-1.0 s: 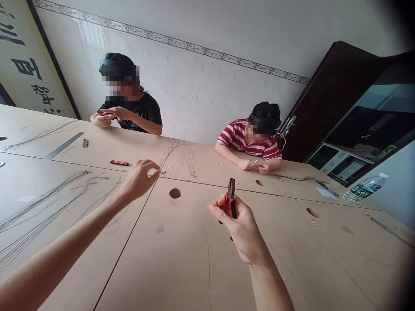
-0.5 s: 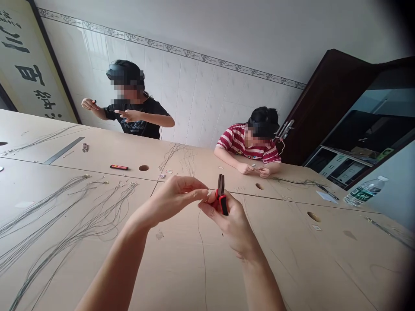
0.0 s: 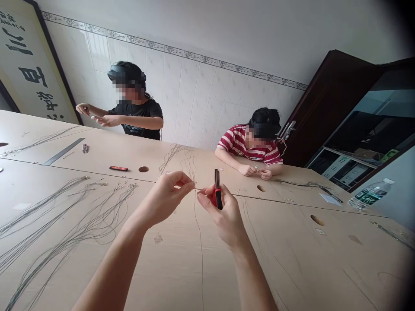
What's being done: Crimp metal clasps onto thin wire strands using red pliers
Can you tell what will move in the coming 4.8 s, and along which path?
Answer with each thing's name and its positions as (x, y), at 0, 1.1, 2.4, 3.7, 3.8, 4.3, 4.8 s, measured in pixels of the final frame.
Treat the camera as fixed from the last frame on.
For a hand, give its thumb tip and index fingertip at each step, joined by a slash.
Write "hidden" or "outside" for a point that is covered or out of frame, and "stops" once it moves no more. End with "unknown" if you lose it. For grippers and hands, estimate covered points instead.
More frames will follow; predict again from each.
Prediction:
small metal clasp: (196, 188) (205, 190) (205, 194) (203, 194) (203, 194) (203, 197) (203, 198)
left hand: (195, 184)/(192, 192) (203, 189)/(198, 199) (204, 191)/(199, 203) (203, 189)/(204, 187) (204, 190)/(205, 188) (205, 193)/(205, 192) (203, 193)/(204, 187)
right hand: (199, 193)/(207, 196) (205, 192)/(210, 198) (202, 199)/(208, 201) (202, 200)/(208, 201) stops

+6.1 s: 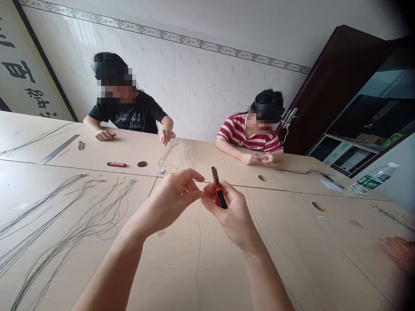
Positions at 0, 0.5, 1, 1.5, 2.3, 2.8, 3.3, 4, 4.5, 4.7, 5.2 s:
red and black pliers: (218, 188) (232, 186) (241, 182) (233, 183) (234, 184) (235, 188) (236, 186) (239, 184) (233, 187) stops
thin wire strand: (199, 245) (205, 241) (196, 239) (198, 240) (197, 239) (205, 240) (202, 239) (196, 236) (198, 237) (205, 239) (202, 238)
small metal clasp: (205, 194) (212, 186) (206, 188) (209, 189) stops
left hand: (205, 188)/(204, 185) (215, 194)/(213, 197) (205, 188)/(204, 196) (208, 191)/(205, 199) (210, 192)/(207, 198) (215, 196)/(214, 189) (208, 187)/(207, 196) (206, 184)/(204, 193) (213, 189)/(210, 194) (210, 190)/(210, 192) (210, 189)/(209, 196)
right hand: (201, 196)/(206, 195) (214, 184)/(218, 184) (220, 184)/(223, 182) (212, 187)/(216, 186) (214, 189)/(217, 188) (217, 187)/(220, 187) (216, 186)/(219, 187) (217, 189)/(223, 186) (214, 189)/(217, 188) stops

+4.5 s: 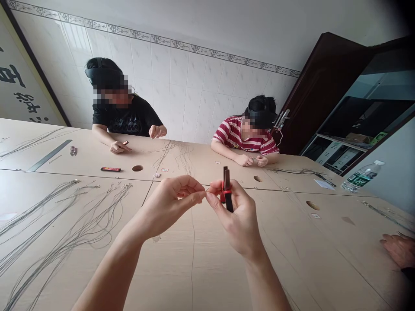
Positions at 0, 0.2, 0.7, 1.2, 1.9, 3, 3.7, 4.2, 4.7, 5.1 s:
red and black pliers: (227, 190) (228, 191) (228, 190) (229, 190) (227, 189) (232, 190) (233, 189) (234, 188) (228, 200) (234, 197)
thin wire strand: (193, 242) (199, 243) (197, 242) (197, 243) (195, 244) (193, 244) (199, 243) (202, 242) (195, 244) (201, 244)

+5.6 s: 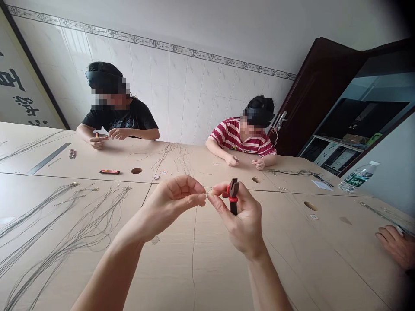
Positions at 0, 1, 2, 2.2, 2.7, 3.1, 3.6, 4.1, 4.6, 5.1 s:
red and black pliers: (233, 197) (233, 196) (232, 194) (232, 194) (231, 195) (230, 196) (228, 192) (229, 190) (221, 191) (212, 193)
thin wire strand: (194, 245) (191, 245) (189, 246) (189, 245) (197, 247) (198, 247) (196, 248) (194, 248) (194, 244) (194, 234)
small metal clasp: (207, 194) (208, 194) (207, 193) (207, 193) (206, 195) (205, 196) (204, 197) (207, 193) (201, 195) (197, 193)
left hand: (208, 195)/(205, 198) (206, 194)/(205, 201) (205, 190)/(203, 203) (204, 188)/(201, 200) (202, 193)/(201, 206) (201, 192)/(201, 206) (201, 190)/(199, 203) (200, 192)/(199, 204) (198, 188)/(198, 197) (196, 191)/(193, 199)
right hand: (212, 194)/(216, 195) (213, 195)/(215, 192) (212, 194)/(215, 193) (212, 194)/(215, 192) (211, 195)/(214, 192) (211, 196)/(213, 194) (209, 195)/(212, 191) (211, 192)/(212, 190) (204, 193)/(207, 195) (199, 194)/(201, 196)

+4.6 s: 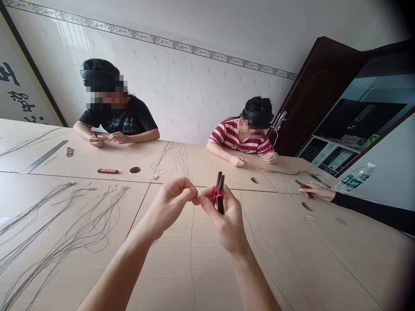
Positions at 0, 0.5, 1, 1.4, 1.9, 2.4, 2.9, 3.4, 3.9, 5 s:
red and black pliers: (219, 194) (210, 194) (213, 179) (212, 168) (213, 169) (211, 174) (215, 174) (227, 170) (227, 170) (232, 174)
thin wire strand: (191, 247) (191, 236) (198, 220) (197, 218) (193, 214) (191, 214) (196, 212) (204, 211) (203, 210) hidden
small metal clasp: (198, 197) (195, 194) (199, 184) (197, 177) (196, 172) (196, 177) (199, 176) (209, 174) (208, 172) hidden
left hand: (196, 190)/(196, 199) (194, 193)/(191, 201) (196, 186)/(195, 191) (194, 178)/(193, 183) (192, 173)/(191, 178) (193, 175)/(192, 183) (197, 176)/(196, 184) (209, 176)/(204, 188) (205, 170)/(203, 172) (154, 152)/(182, 149)
right hand: (202, 195)/(205, 198) (197, 195)/(199, 198) (203, 181)/(204, 180) (200, 172)/(203, 172) (201, 169)/(202, 168) (199, 177)/(200, 174) (201, 176)/(203, 173) (211, 170)/(214, 170) (212, 169)/(215, 169) (222, 165)/(224, 169)

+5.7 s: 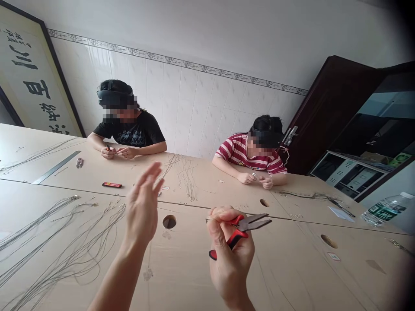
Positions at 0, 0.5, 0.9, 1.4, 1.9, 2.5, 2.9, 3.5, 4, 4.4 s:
red and black pliers: (238, 230) (261, 211) (246, 211) (224, 219) (230, 219) (229, 220) (228, 219) (225, 213) (220, 208) (223, 208)
thin wire strand: hidden hidden hidden hidden (207, 213) (204, 212) (204, 212) (202, 209) (198, 207) (205, 207)
small metal clasp: hidden hidden hidden hidden (205, 206) (204, 208) (204, 208) (202, 207) (197, 203) (204, 205)
left hand: (155, 178)/(160, 167) (230, 230)/(236, 301) (246, 306)/outside (120, 195)/(139, 171) (199, 199)/(206, 211) (199, 204)/(196, 219) (200, 205)/(197, 219) (196, 204)/(193, 216) (194, 199)/(187, 210) (200, 204)/(194, 215)
right hand: (214, 222)/(218, 221) (244, 199)/(247, 202) (230, 200)/(234, 202) (207, 210)/(210, 212) (211, 209)/(214, 213) (211, 209)/(213, 213) (210, 209)/(213, 213) (208, 206)/(210, 206) (204, 207)/(206, 203) (208, 205)/(209, 202)

